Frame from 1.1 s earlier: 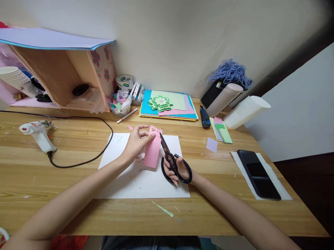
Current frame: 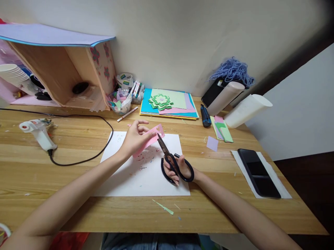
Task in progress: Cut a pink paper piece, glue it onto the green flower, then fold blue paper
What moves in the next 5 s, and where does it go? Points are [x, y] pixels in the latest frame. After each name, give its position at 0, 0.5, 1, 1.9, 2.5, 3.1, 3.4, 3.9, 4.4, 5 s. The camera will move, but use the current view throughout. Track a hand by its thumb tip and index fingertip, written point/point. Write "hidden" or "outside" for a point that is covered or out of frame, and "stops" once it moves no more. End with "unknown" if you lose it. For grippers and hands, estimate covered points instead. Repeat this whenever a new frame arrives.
black scissors: [170, 158] [169, 158] [169, 158] [171, 158] [177, 167] [170, 158] stops
pink paper strip: [150, 139] [153, 136] [152, 137] [156, 148] [163, 151] [155, 149] [150, 146] [148, 150] [147, 147] [145, 143]
left hand: [158, 132]/[149, 124] [157, 131]/[149, 123] [156, 132]/[149, 123] [158, 137]/[152, 128] [160, 140]/[154, 131] [158, 136]/[153, 129] [156, 132]/[151, 126] [158, 135]/[152, 127] [157, 133]/[150, 126] [155, 132]/[149, 124]
right hand: [183, 156]/[168, 167] [182, 157]/[168, 167] [182, 159]/[168, 169] [184, 157]/[168, 166] [182, 157]/[172, 175] [181, 157]/[168, 165] stops

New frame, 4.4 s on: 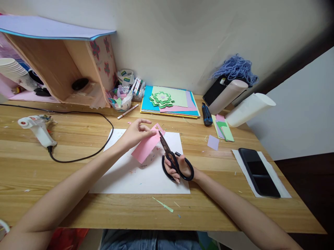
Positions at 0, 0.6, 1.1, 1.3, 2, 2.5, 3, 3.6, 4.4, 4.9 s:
pink paper strip: [148, 144] [146, 141] [148, 138] [148, 138] [144, 142] [143, 140] [156, 125] [152, 122] [156, 127] [157, 127]
left hand: [158, 131]/[151, 123] [156, 129]/[150, 122] [156, 131]/[150, 122] [155, 132]/[150, 123] [156, 132]/[150, 123] [155, 132]/[149, 122] [157, 127]/[154, 139] [158, 129]/[156, 133] [159, 130]/[156, 135] [156, 127]/[150, 138]

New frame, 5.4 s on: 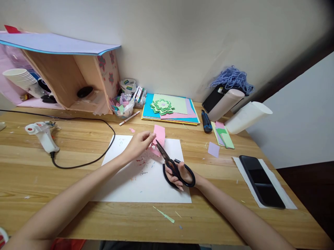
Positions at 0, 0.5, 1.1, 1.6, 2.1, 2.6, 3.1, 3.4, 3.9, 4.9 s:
pink paper strip: [159, 139] [159, 141] [159, 138] [157, 131] [158, 133] [160, 137] [161, 140] [160, 139] [156, 132] [158, 132]
left hand: [157, 134]/[150, 145] [157, 135]/[149, 144] [157, 134]/[152, 140] [159, 137]/[154, 143] [159, 136]/[153, 142] [160, 136]/[153, 142] [159, 136]/[152, 142] [159, 136]/[153, 142] [161, 140]/[156, 145] [161, 138]/[156, 144]

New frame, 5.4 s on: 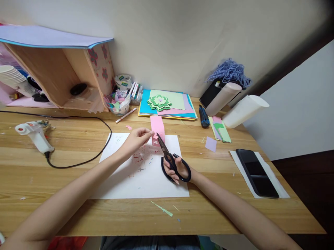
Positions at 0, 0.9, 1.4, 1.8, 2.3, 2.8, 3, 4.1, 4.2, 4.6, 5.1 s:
pink paper strip: [158, 130] [163, 135] [162, 134] [162, 134] [163, 134] [165, 137] [166, 137] [166, 138] [166, 138] [166, 138] [166, 143]
left hand: [157, 132]/[153, 138] [158, 136]/[155, 143] [157, 141]/[156, 147] [158, 142]/[154, 147] [156, 140]/[155, 146] [152, 139]/[152, 145] [153, 139]/[152, 145] [152, 138]/[152, 143] stops
right hand: [177, 157]/[168, 166] [183, 155]/[167, 167] [184, 156]/[167, 168] [184, 158]/[167, 168] [182, 158]/[167, 168] stops

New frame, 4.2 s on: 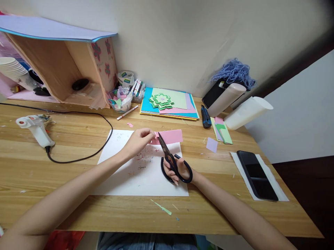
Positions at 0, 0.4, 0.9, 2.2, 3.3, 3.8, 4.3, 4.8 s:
pink paper strip: [168, 137] [168, 137] [167, 141] [165, 143] [167, 141] [163, 143] [155, 142] [152, 142]
small pink flower cutout: hidden hidden hidden hidden hidden hidden [152, 130] [126, 122]
left hand: [154, 136]/[154, 141] [154, 136]/[153, 141] [154, 134]/[154, 139] [158, 133]/[155, 139] [158, 135]/[156, 139] [156, 134]/[154, 138] [151, 128]/[151, 132] [127, 118]/[125, 122]

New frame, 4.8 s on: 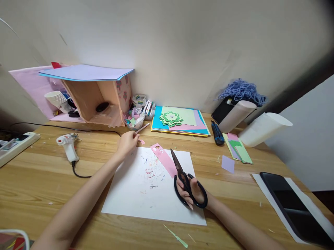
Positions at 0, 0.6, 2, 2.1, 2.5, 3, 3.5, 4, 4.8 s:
black scissors: [183, 178] [184, 176] [201, 154] [214, 152] [193, 167] [193, 166] [193, 167] [194, 166] [191, 162]
pink paper strip: [164, 160] [166, 160] [180, 162] [183, 154] [185, 129] [195, 142] [191, 146] [190, 148] [177, 161]
left hand: [141, 135]/[139, 139] [160, 155]/[156, 149] [174, 162]/[172, 160] [174, 155]/[171, 156] [180, 135]/[176, 134] [188, 145]/[184, 144] [192, 149]/[188, 149] [190, 151]/[187, 152] [182, 165]/[178, 165]
right hand: [195, 180]/[181, 187] [195, 176]/[181, 184] [195, 156]/[198, 156] [209, 149]/[207, 153] [202, 164]/[186, 175] [199, 165]/[188, 176] [194, 165]/[187, 175] [194, 163]/[188, 173] [182, 168]/[182, 167]

